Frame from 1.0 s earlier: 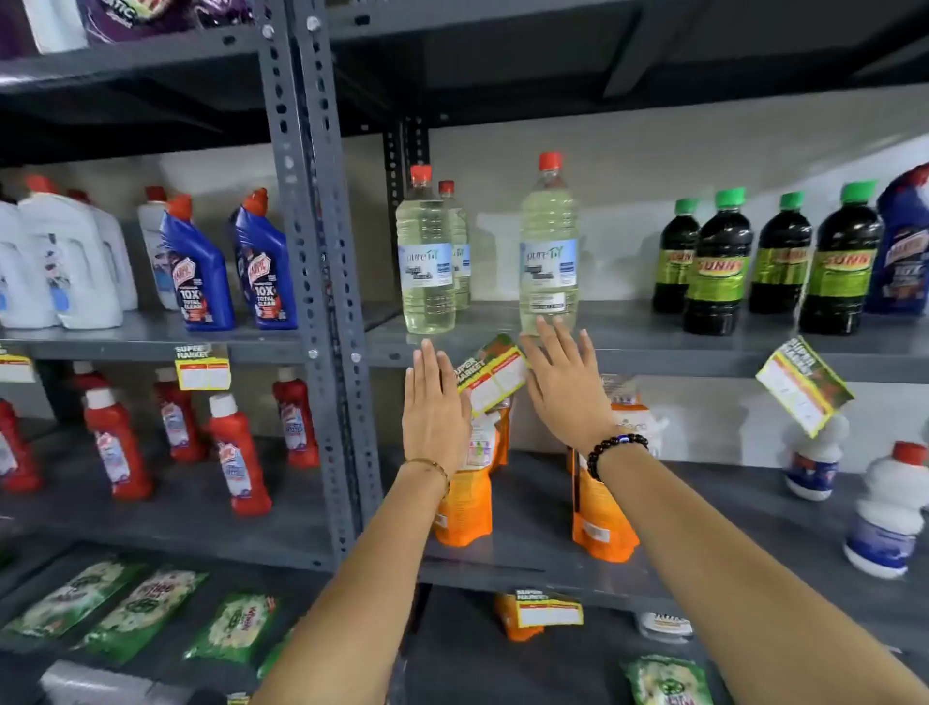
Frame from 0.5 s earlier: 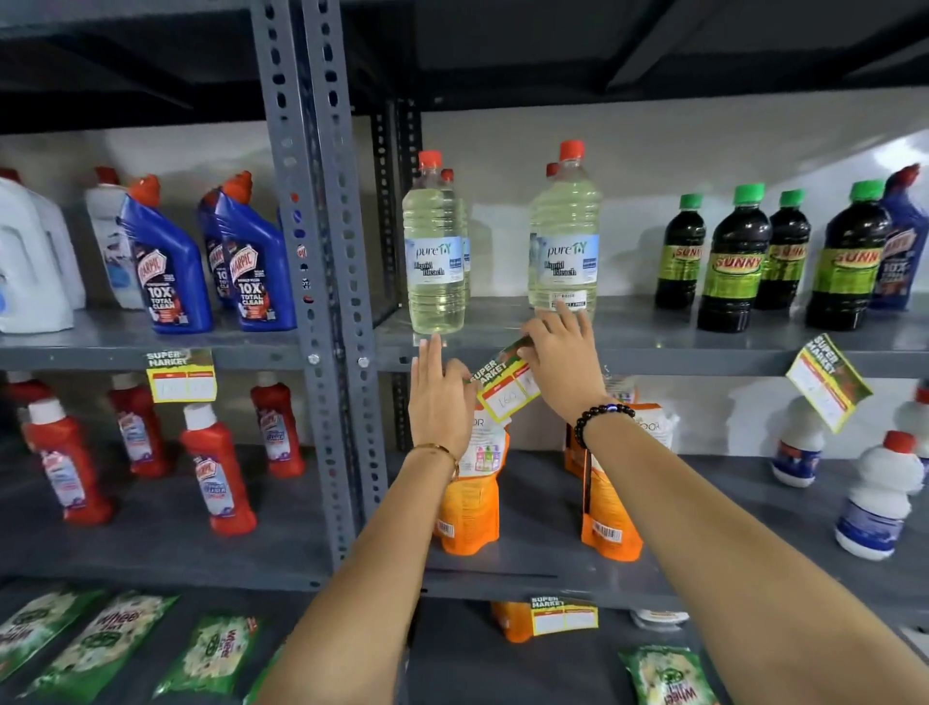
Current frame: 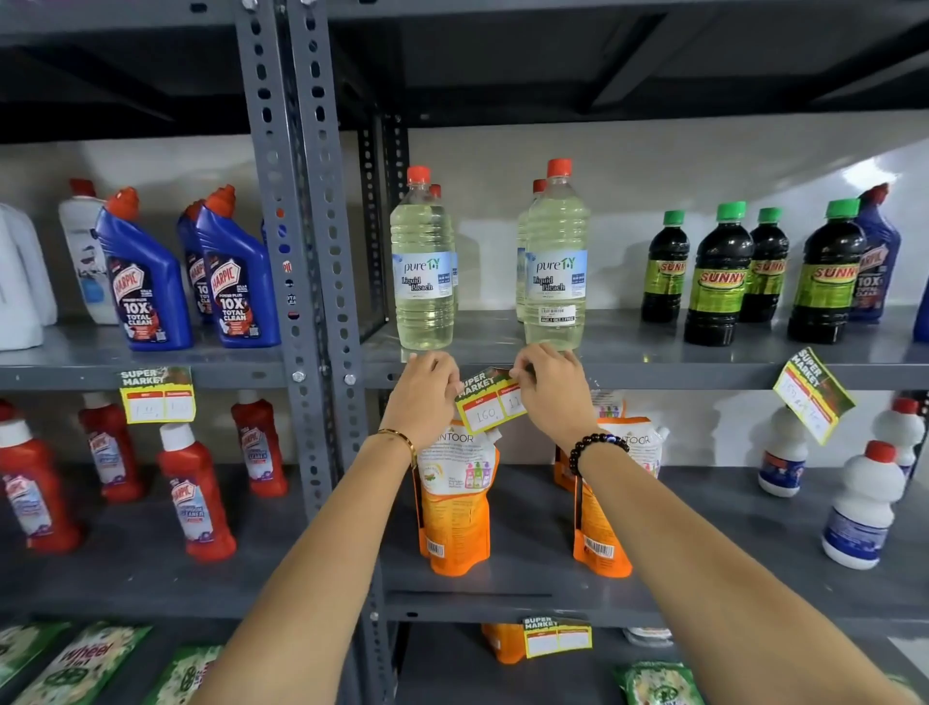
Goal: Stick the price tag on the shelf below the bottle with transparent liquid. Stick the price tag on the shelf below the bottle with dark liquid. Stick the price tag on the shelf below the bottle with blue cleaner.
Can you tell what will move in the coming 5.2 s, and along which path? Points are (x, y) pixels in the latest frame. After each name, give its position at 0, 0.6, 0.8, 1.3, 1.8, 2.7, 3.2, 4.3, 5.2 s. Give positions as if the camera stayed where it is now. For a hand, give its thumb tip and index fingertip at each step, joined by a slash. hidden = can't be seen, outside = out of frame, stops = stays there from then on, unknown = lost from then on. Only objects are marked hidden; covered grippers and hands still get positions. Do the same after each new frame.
yellow supermarket price tag: (813, 394) (813, 394) (813, 394) (813, 394) (813, 394) (813, 394) (814, 404) (828, 395) (794, 393)
left hand: (455, 378)/(452, 385) (449, 360)/(445, 369) (451, 353)/(446, 360) (475, 363)/(448, 344) (482, 365)/(460, 336) (798, 372)/(802, 333) (809, 359)/(798, 356) (804, 360)/(792, 354) outside/(903, 358)
right hand: (524, 368)/(522, 375) (526, 373)/(522, 376) (527, 367)/(522, 369) (498, 361)/(520, 346) (527, 381)/(532, 343) (865, 408)/(846, 402) (863, 396)/(854, 397) (884, 362)/(890, 359) outside

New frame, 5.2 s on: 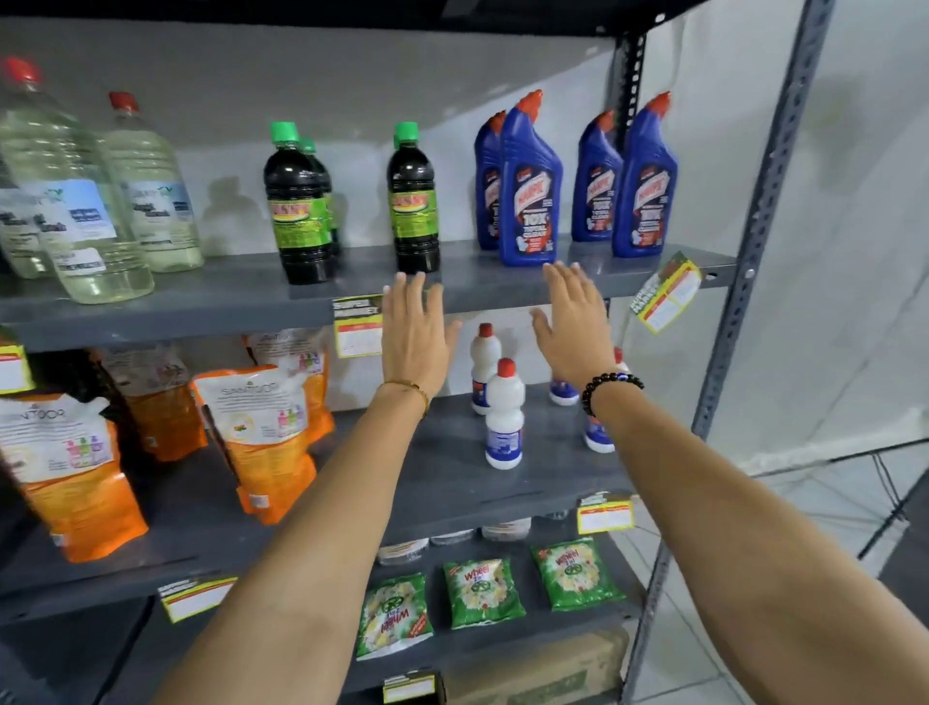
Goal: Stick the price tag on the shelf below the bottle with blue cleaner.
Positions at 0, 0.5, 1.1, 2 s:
yellow supermarket price tag: (666, 292) (666, 292) (664, 298) (625, 297)
left hand: (455, 318)/(433, 284) (635, 307)/(612, 303) (626, 289)/(616, 289) (598, 270)/(584, 274)
right hand: (539, 307)/(552, 263) (697, 275)/(691, 235) (693, 270)/(696, 270) (654, 273)/(658, 272)

